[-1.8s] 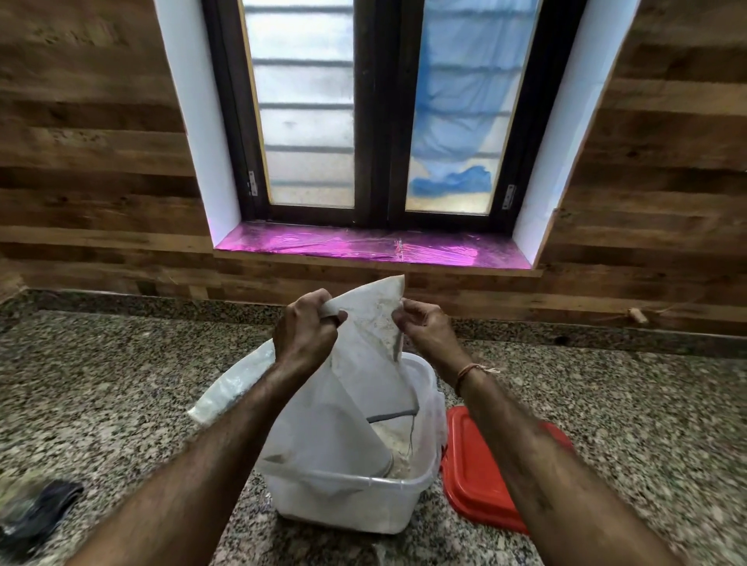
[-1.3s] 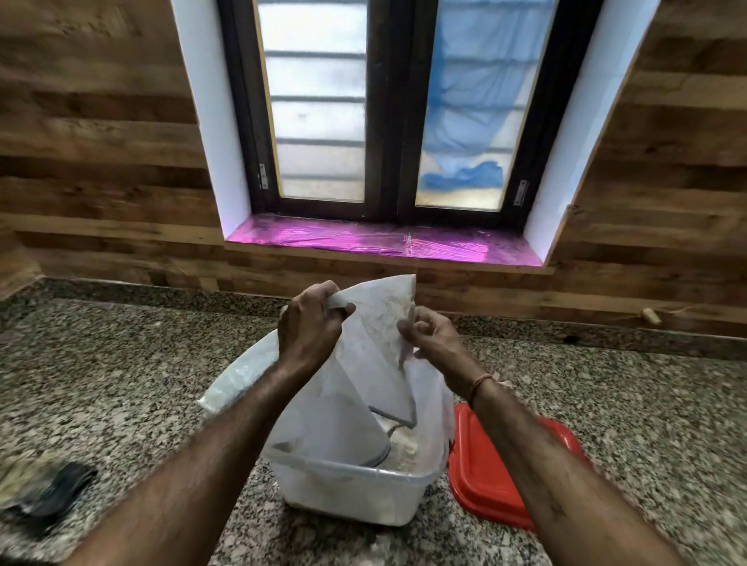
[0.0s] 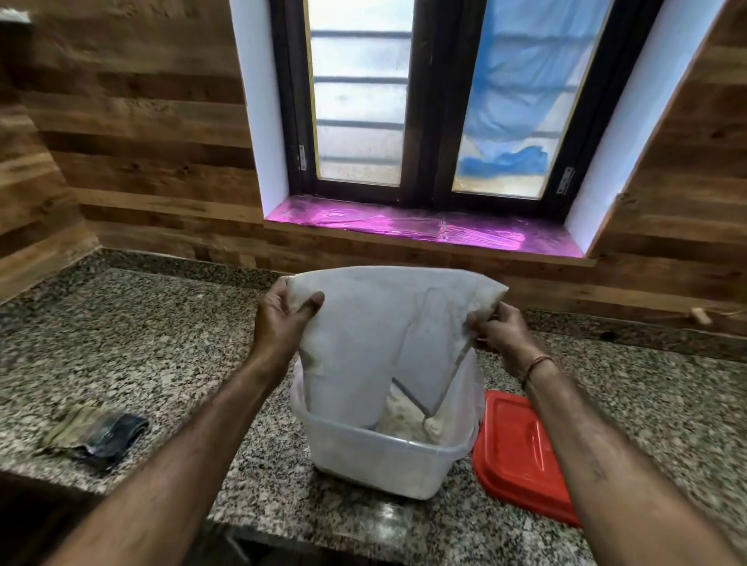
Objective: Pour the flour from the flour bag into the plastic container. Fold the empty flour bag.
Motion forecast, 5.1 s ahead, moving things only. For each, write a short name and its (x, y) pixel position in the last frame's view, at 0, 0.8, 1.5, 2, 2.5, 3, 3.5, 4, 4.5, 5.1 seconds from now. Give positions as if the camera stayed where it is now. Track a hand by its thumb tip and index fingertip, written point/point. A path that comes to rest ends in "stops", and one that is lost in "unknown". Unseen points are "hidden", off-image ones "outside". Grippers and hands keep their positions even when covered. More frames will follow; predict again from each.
translucent plastic flour bag: (383, 336) (387, 324) (379, 318) (383, 304) (386, 297) (332, 292) (216, 328) (224, 379) stops
left hand: (324, 301)/(314, 297) (320, 324)/(315, 305) (319, 313)/(314, 299) (318, 314)/(311, 298) (321, 332)/(316, 310) (250, 300)/(245, 300) (156, 365)/(144, 379) (182, 411)/(179, 417) (198, 358)/(185, 348) (382, 337)/(359, 303)
right hand: (467, 320)/(469, 312) (469, 300)/(474, 294) (450, 333)/(448, 318) (460, 318)/(459, 304) (456, 326)/(455, 315) (412, 276)/(418, 273) (282, 280)/(275, 281) (283, 352)/(287, 338) (252, 331)/(270, 320) (419, 322)/(435, 309)

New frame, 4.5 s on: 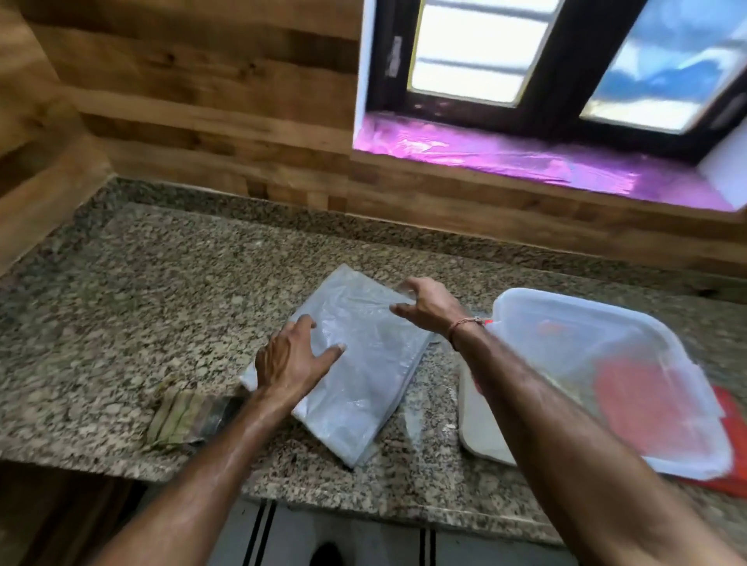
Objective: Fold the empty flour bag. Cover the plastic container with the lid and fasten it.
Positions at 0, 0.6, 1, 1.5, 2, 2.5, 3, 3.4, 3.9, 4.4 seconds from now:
clear plastic container: (595, 385) (595, 385) (595, 385) (595, 385) (595, 385) (595, 385) (595, 385) (595, 385) (595, 385) (571, 438)
red container lid: (671, 420) (671, 420) (671, 420) (671, 422) (641, 427) (688, 410) (739, 325) (628, 320) (590, 349) (580, 349)
left hand: (345, 343)/(315, 327) (637, 340)/(579, 288) (745, 405)/(677, 355) (711, 395)/(688, 375) (722, 398)/(690, 380) (723, 398)/(685, 374) outside/(692, 317) (670, 305)/(583, 289) (582, 337)/(519, 312) (551, 329)/(490, 308)
right hand: (392, 305)/(401, 287) (668, 318)/(668, 296) (746, 399)/outside (718, 455)/outside (706, 458)/(732, 428) outside outside outside/(727, 321) (704, 354)/(689, 369) (687, 354)/(699, 346)

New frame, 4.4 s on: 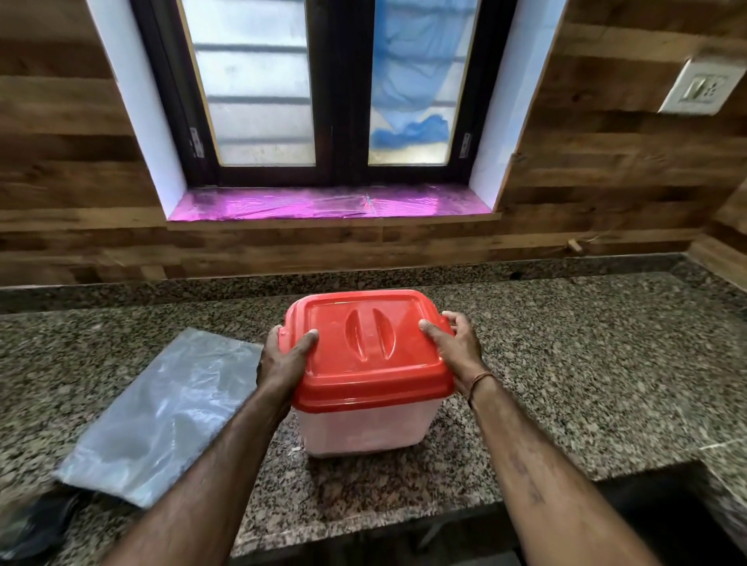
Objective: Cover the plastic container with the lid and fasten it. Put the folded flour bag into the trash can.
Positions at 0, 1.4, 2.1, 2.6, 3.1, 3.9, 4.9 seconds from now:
translucent plastic flour bag: (163, 414) (163, 414) (163, 414) (163, 414) (163, 414) (205, 418) (201, 423)
clear plastic container: (369, 420) (373, 418) (372, 321) (372, 311) (378, 304) stops
red container lid: (369, 343) (366, 345) (371, 263) (370, 252) (377, 251) stops
left hand: (314, 331)/(278, 328) (319, 333)/(289, 348) (338, 253)/(321, 258) (325, 256)/(292, 257) (202, 384)/(158, 383) (148, 401)/(132, 407) (135, 460)/(115, 457)
right hand: (417, 321)/(439, 314) (428, 325)/(448, 311) (411, 247)/(421, 248) (410, 249)/(435, 242) (272, 394)/(289, 376) (262, 413)/(260, 409) (259, 423)/(274, 428)

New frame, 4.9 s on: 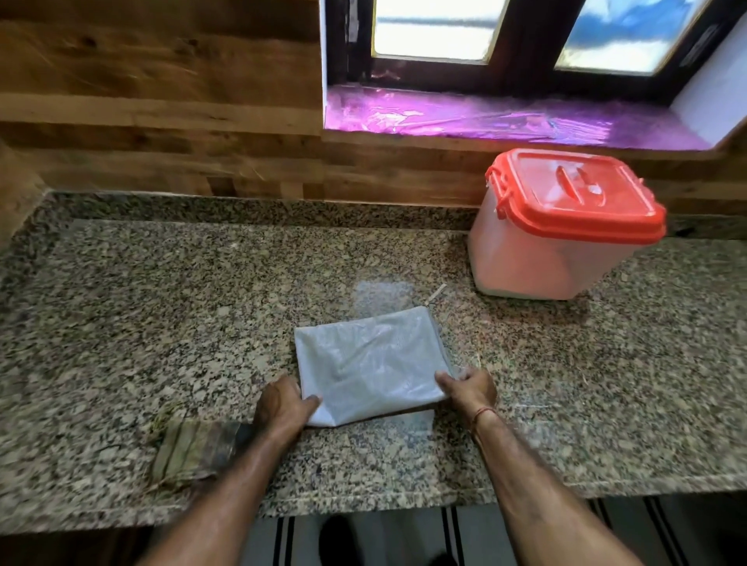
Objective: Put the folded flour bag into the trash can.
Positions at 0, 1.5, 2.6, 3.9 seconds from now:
translucent plastic flour bag: (371, 365) (379, 378) (376, 370) outside
left hand: (318, 396)/(296, 389) (354, 357)/(351, 370) (357, 373)/(329, 361) outside
right hand: (436, 375)/(453, 383) (421, 358)/(415, 367) (413, 377)/(426, 376) outside

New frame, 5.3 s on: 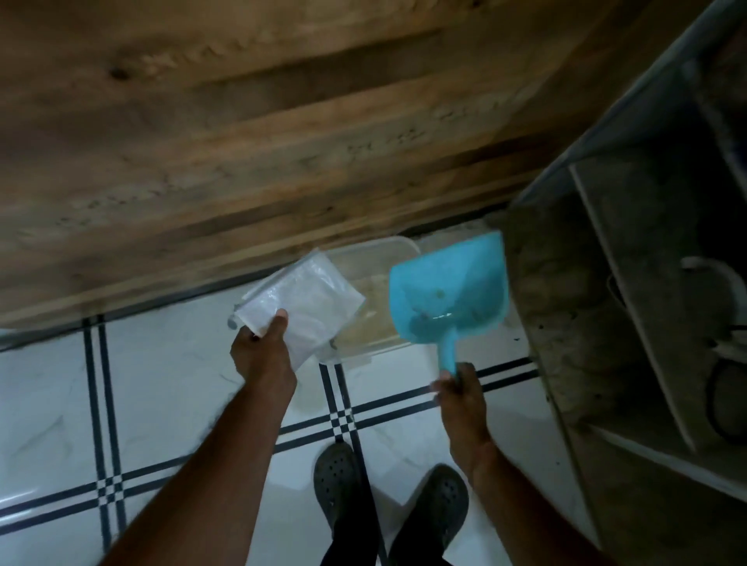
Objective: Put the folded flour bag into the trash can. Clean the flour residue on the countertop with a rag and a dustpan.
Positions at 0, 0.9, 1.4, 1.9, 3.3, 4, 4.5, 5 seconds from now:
translucent plastic flour bag: (301, 306) (363, 296) hidden hidden hidden hidden hidden hidden
blue plastic dustpan: (449, 294) (530, 333) hidden hidden hidden hidden hidden hidden
left hand: (287, 311)/(277, 317) (398, 307)/(377, 297) unknown
right hand: (439, 379)/(442, 383) (542, 423)/(554, 447) unknown

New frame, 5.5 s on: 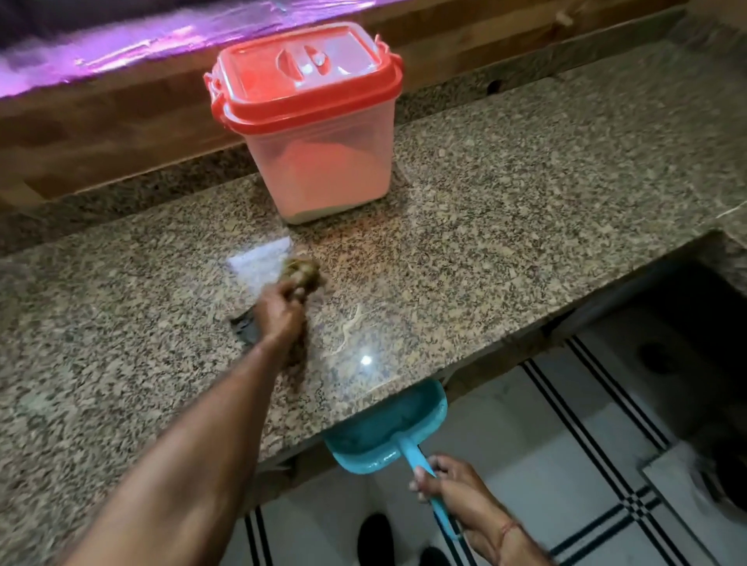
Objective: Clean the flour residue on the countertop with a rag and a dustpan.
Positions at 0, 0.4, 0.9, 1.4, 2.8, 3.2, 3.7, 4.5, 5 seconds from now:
blue plastic dustpan: (389, 429) (399, 425) (405, 422) (414, 430) (406, 453) (407, 475) (402, 483) (399, 493) (373, 490)
olive and dark gray rag: (280, 298) (317, 259) (361, 258) (384, 252) (364, 356) (312, 373) (379, 356) (336, 414) (225, 408)
left hand: (299, 288)/(302, 281) (340, 250)/(342, 244) (378, 255)/(381, 259) (408, 246)/(412, 248) (376, 347)/(389, 347) (325, 366)/(327, 357) (406, 355)/(406, 352) (355, 397)/(361, 401) (231, 396)/(233, 377)
right hand: (413, 474)/(417, 481) (424, 461)/(430, 469) (429, 469)/(431, 473) (442, 487)/(445, 491) (445, 526)/(447, 524) (454, 555)/(454, 556) (446, 561)/(447, 564) (433, 565)/outside (417, 557)/(415, 558)

